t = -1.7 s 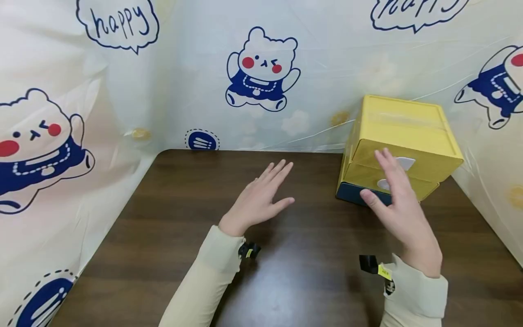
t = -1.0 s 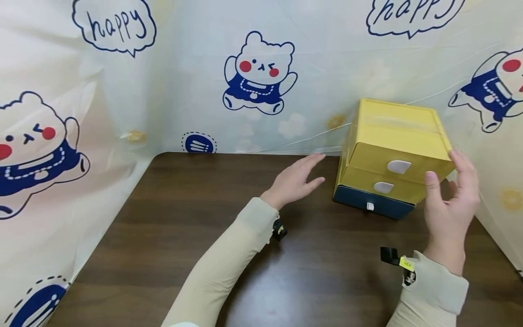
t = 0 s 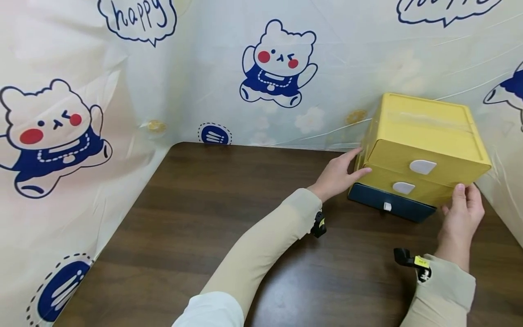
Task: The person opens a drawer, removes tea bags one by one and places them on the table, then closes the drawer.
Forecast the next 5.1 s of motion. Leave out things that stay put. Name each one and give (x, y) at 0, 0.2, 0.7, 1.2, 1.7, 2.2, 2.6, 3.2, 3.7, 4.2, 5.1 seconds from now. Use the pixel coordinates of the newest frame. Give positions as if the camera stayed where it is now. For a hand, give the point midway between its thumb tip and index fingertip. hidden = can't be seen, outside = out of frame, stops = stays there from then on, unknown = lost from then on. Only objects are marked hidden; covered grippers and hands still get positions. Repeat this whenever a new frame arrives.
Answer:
yellow and blue drawer cabinet: (417, 156) (417, 156) (418, 155) (413, 156) (399, 159) (373, 155) (351, 151) (318, 146) (308, 142) (304, 140) (301, 133)
yellow drawer with white handle: (423, 165) (424, 165) (423, 165) (419, 166) (403, 168) (377, 167) (354, 163) (321, 157) (310, 153) (308, 150) (306, 150)
left hand: (360, 158) (364, 155) (365, 156) (361, 158) (347, 160) (323, 161) (303, 160) (273, 157) (265, 154) (262, 152) (261, 136)
right hand: (453, 180) (449, 180) (444, 181) (440, 184) (426, 185) (400, 180) (379, 174) (348, 164) (337, 159) (334, 156) (306, 149)

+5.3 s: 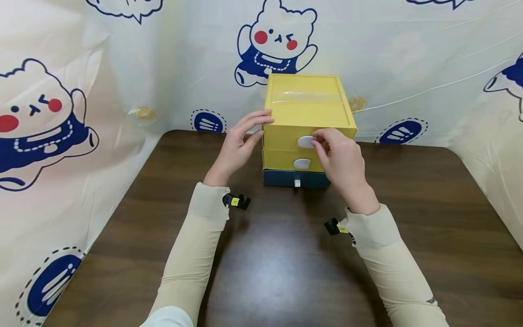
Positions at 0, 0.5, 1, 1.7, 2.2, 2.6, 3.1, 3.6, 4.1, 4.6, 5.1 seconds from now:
yellow drawer with white handle: (306, 141) (308, 142) (309, 148) (312, 158) (312, 166) (311, 170) stops
right hand: (305, 140) (306, 142) (307, 152) (310, 169) (312, 180) (312, 188) (314, 190) (330, 136) (293, 122) (278, 154) (278, 161)

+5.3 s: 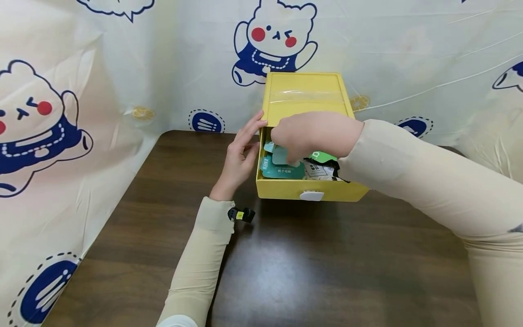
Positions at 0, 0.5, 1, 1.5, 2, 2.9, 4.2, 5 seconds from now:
light blue tea sachet: (276, 151) (274, 157) (269, 160) hidden hidden (302, 123) (408, 146) (386, 178)
right hand: (277, 162) (272, 166) (271, 167) (271, 167) (263, 152) (312, 86) (424, 143) unknown

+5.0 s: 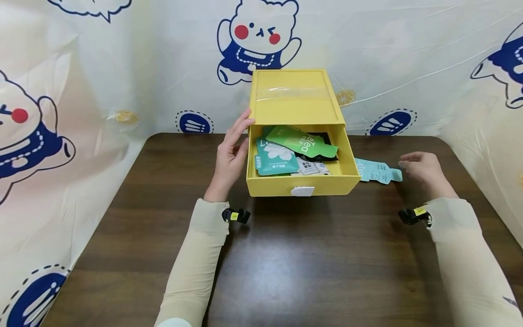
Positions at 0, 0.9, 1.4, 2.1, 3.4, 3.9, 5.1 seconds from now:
green tea sachet: (301, 142) (301, 142) (301, 142) (303, 150) (311, 166) (317, 165) (311, 153)

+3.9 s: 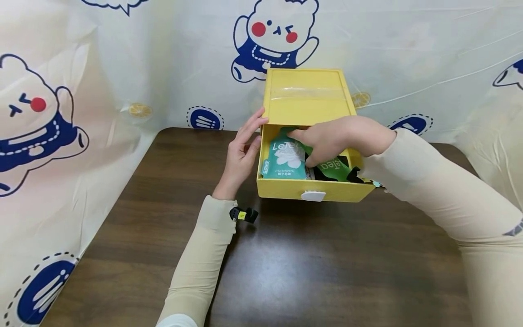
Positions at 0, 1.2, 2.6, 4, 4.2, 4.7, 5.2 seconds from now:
green tea sachet: (334, 167) (331, 155) (422, 104) (402, 183) stops
right hand: (289, 150) (300, 135) (423, 75) (408, 165) (407, 140) (354, 107) (306, 152)

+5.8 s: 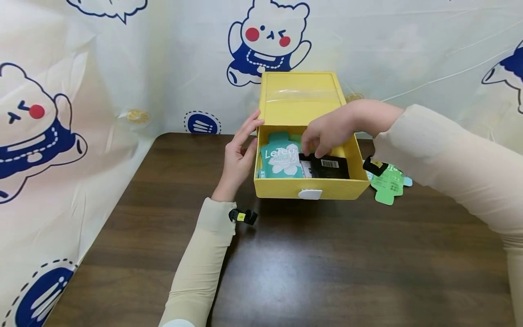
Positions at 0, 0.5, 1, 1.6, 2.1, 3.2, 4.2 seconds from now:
black tea sachet with barcode: (329, 168) (329, 165) (325, 162) (331, 145) (376, 114) (396, 186) (394, 194)
right hand: (304, 156) (306, 155) (302, 148) (313, 122) (362, 85) (393, 169) (370, 127)

